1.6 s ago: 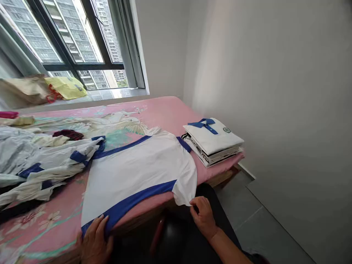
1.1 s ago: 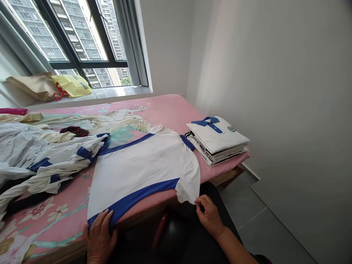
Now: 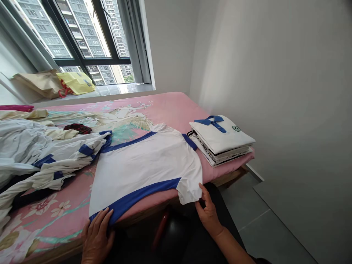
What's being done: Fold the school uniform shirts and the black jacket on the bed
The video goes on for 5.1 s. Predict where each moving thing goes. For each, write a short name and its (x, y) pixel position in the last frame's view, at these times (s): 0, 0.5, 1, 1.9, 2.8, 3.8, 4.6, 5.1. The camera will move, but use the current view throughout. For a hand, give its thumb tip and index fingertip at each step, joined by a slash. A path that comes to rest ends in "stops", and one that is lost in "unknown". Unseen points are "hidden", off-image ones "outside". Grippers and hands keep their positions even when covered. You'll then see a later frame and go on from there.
white shirt with blue side stripes: (146, 166) (145, 165) (145, 165) (145, 168) (146, 165) (144, 166) (140, 156) (141, 154)
left hand: (111, 226)/(112, 209) (112, 226)/(112, 208) (113, 225)/(112, 209) (92, 241)/(99, 224) (92, 233)/(96, 216) (91, 234)/(99, 217) (100, 186)/(100, 189) (96, 192)/(96, 197)
right hand: (196, 201)/(199, 185) (200, 192)/(201, 186) (205, 192)/(206, 187) (204, 206)/(203, 196) (207, 186)/(200, 175) (196, 188)/(190, 183) unknown

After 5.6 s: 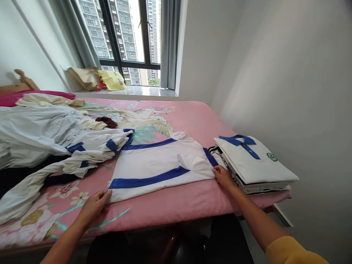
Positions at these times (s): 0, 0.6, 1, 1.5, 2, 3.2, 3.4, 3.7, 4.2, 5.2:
white shirt with blue side stripes: (161, 161) (160, 172) (161, 171) stops
left hand: (114, 190)/(111, 197) (104, 209)/(96, 221) (103, 209)/(94, 220) (106, 210)/(96, 221) unknown
right hand: (214, 169)/(214, 171) (220, 184)/(220, 186) (219, 184)/(219, 186) (220, 185)/(221, 189) (216, 204)/(213, 193) (191, 211)/(189, 195) (188, 211)/(186, 195) (197, 206)/(198, 189) (227, 199)/(227, 188) (221, 187)/(221, 191)

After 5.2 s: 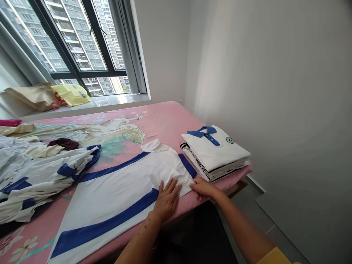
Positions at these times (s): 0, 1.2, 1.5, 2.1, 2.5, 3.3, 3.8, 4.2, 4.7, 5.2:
white shirt with blue side stripes: (133, 183) (127, 190) (127, 190) (127, 190) (127, 190) (125, 191) (127, 206) (128, 206) (132, 201) (131, 197)
left hand: (177, 195)/(182, 185) (157, 190)/(153, 178) (153, 193)/(152, 179) (101, 185)/(105, 178) (92, 180)/(95, 172) (84, 184)/(91, 179) (68, 222)/(78, 219) (66, 229)/(76, 224) (71, 234)/(78, 224) (125, 216)/(127, 199)
right hand: (190, 185)/(191, 188) (165, 200)/(161, 190) (161, 187)/(159, 178) (150, 170)/(147, 166) (149, 153)/(146, 150) (148, 149)/(150, 147) (159, 174)/(158, 172) (161, 179)/(158, 178) (166, 184)/(163, 182) (173, 185)/(169, 185)

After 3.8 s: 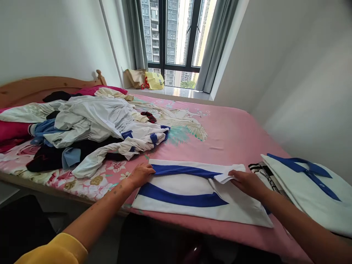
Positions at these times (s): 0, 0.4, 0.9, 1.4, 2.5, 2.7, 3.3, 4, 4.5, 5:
white shirt with blue side stripes: (195, 189) (197, 190) (194, 186) (198, 183) (207, 183) (206, 181) (200, 180) (200, 182) (195, 182) (201, 181)
left hand: (152, 172)/(156, 173) (151, 175)/(155, 176) (153, 181)/(155, 177) (195, 197)/(200, 184) (247, 190)/(249, 189) (242, 182)/(243, 182) (242, 194)/(246, 187) (250, 208)/(254, 199) (250, 208)/(253, 199) (249, 205)/(256, 200)
right hand: (232, 178)/(230, 176) (233, 185)/(229, 182) (237, 193)/(232, 189) (247, 200)/(241, 196) (260, 196)/(255, 191) (256, 198)/(248, 190) (236, 179)/(234, 166) (250, 165)/(247, 169) (249, 165)/(247, 165) (235, 175)/(232, 171)

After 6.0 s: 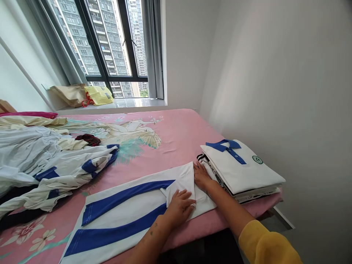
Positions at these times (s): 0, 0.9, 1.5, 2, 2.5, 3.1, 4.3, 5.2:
white shirt with blue side stripes: (146, 202) (146, 203) (146, 203) (148, 204) (148, 204) (148, 204) (146, 213) (153, 207)
left hand: (193, 207)/(198, 202) (170, 208)/(180, 206) (179, 209)/(184, 211) (183, 194)/(181, 182) (161, 184)/(160, 175) (118, 209)/(120, 194) (74, 249)/(81, 240) outside/(111, 237)
right hand: (192, 174)/(189, 165) (197, 178)/(196, 177) (197, 186)/(198, 189) (180, 174)/(182, 167) (172, 180)/(171, 173) (178, 190)/(180, 178) (148, 223)/(145, 223) outside/(121, 246)

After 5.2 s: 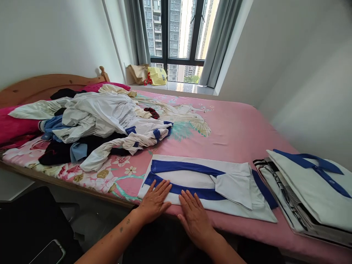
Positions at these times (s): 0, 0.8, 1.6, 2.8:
left hand: (169, 201)/(173, 186) (180, 209)/(182, 188) (185, 190)/(187, 183) (170, 170)/(164, 167)
right hand: (184, 212)/(181, 196) (192, 217)/(189, 200) unknown

